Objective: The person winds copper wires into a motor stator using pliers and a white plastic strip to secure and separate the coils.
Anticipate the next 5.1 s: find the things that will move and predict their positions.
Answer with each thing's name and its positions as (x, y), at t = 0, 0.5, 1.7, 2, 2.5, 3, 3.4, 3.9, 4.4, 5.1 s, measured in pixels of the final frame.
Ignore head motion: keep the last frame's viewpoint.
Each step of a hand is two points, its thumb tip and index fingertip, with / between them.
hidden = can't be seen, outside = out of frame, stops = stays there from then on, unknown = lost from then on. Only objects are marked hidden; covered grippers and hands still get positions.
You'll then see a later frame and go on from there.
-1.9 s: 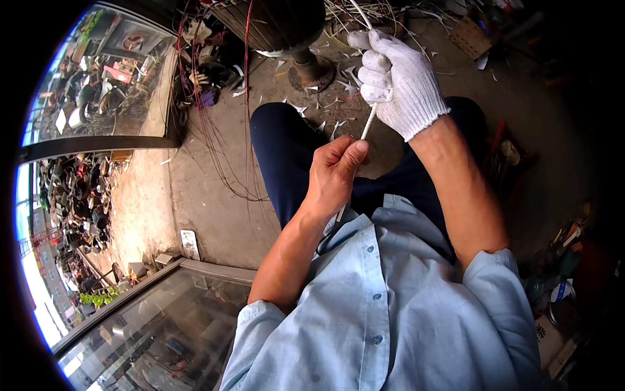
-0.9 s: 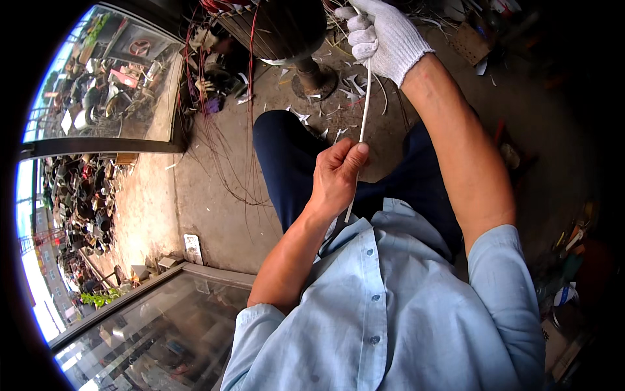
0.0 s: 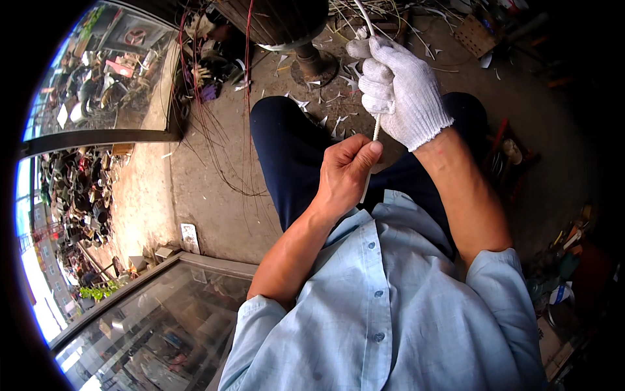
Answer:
white insulating sleeve: (378, 117) (370, 85) (366, 82) (373, 86) (382, 86) (380, 76) (378, 87) (376, 106) (377, 94) (391, 55)
left hand: (379, 145)/(376, 163) (374, 150)/(365, 168) (370, 142)/(366, 161) (372, 139)/(369, 157) (376, 131)/(370, 149) (377, 129)/(368, 146) (373, 126)/(366, 144) (377, 126)/(370, 143) (373, 135)/(364, 152) (380, 121)/(373, 138)
right hand: (376, 44)/(354, 50) outside outside/(341, 14) (366, 10)/(345, 21) (376, 14)/(358, 25) outside/(354, 5) (376, 8)/(353, 17) (367, 35)/(351, 44) (372, 17)/(352, 24) (361, 41)/(347, 50)

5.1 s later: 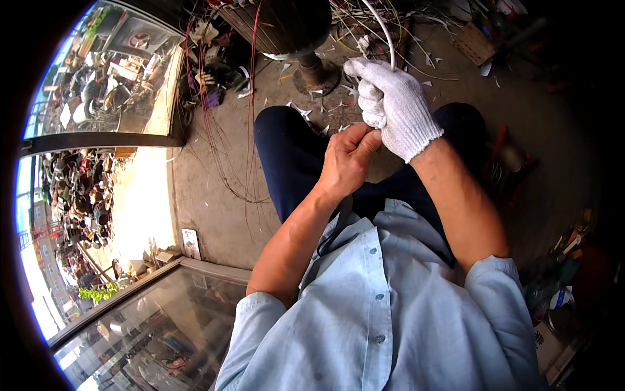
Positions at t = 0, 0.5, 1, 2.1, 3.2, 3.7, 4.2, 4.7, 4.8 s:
white insulating sleeve: (393, 66) (392, 109) (391, 113) (394, 110) (360, 84) (362, 118) (361, 124) (369, 75) (364, 118)
left hand: (382, 132)/(374, 148) (387, 146)/(383, 166) (392, 148)/(389, 167) (390, 141)/(385, 160) (361, 166)/(358, 184) (365, 159)/(366, 179) (360, 148)/(362, 167) (364, 140)/(363, 155) (366, 146)/(362, 162)
right hand: (363, 53)/(349, 62) (396, 31)/(381, 39) (388, 37)/(363, 48) (385, 34)/(364, 41) outside (350, 44)/(328, 59) (348, 52)/(337, 66) (336, 70)/(325, 84) (336, 50)/(326, 65)

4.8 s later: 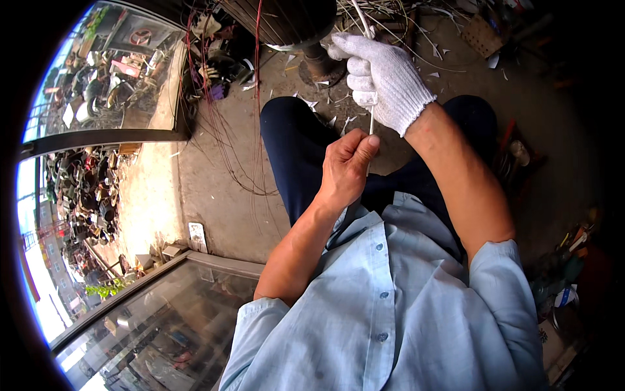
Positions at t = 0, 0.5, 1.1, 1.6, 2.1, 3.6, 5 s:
white insulating sleeve: (373, 109) (369, 85) (371, 102) (377, 65) (365, 80) (371, 77) (364, 86)
left hand: (376, 139)/(371, 155) (365, 142)/(365, 162) (372, 130)/(372, 149) (370, 131)/(372, 146) (362, 142)/(362, 162) (372, 149)/(369, 168) (363, 137)/(362, 158)
right hand: (344, 40)/(334, 55) (364, 10)/(344, 19) (354, 26)/(338, 42) (352, 51)/(339, 68) (349, 1)/(331, 12) outside (345, 12)/(334, 27)

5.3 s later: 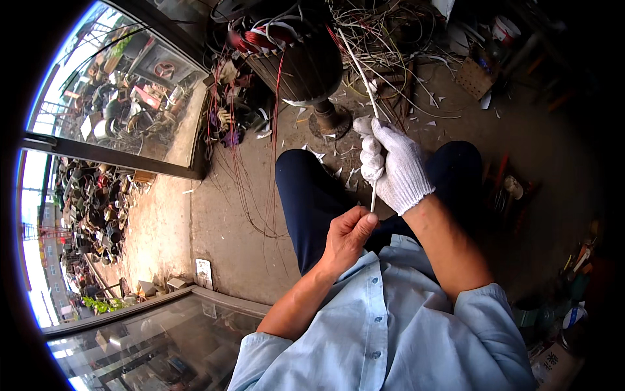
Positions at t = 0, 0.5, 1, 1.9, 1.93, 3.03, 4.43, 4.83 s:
white insulating sleeve: (376, 117) (370, 115) (361, 91) (368, 91) (368, 91) (372, 89) (396, 81) (388, 81)
red copper wire bundle: (334, 37) (379, 215) (376, 190) (395, 180) (395, 180) (412, 177) (436, 158) (430, 153)
left hand: (373, 213)/(374, 228) (389, 223)/(380, 237) (389, 224)/(377, 240) (411, 228)/(391, 244) (410, 229)/(390, 244) (428, 232)/(409, 240) (455, 225)/(436, 234) (455, 226)/(433, 234)
right hand: (377, 122)/(359, 128) (372, 131)/(357, 142) (348, 76)/(344, 94) (342, 32)/(345, 40) (342, 32)/(346, 40) (337, 23)/(336, 24) (354, 29)/(351, 33) (349, 29)/(345, 33)

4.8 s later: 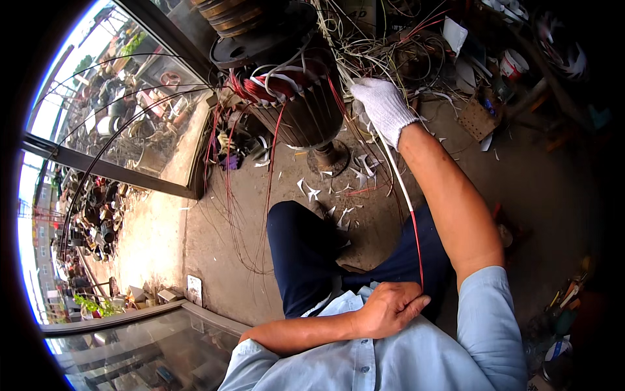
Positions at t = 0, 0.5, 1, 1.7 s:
white insulating sleeve: (385, 145) (378, 134) (373, 126) (384, 124)
red copper wire bundle: (415, 230) (412, 229) (409, 225) (421, 212)
right hand: (351, 85)/(346, 87) (340, 72)/(340, 78) (339, 63)/(340, 65) (341, 74)/(343, 79)

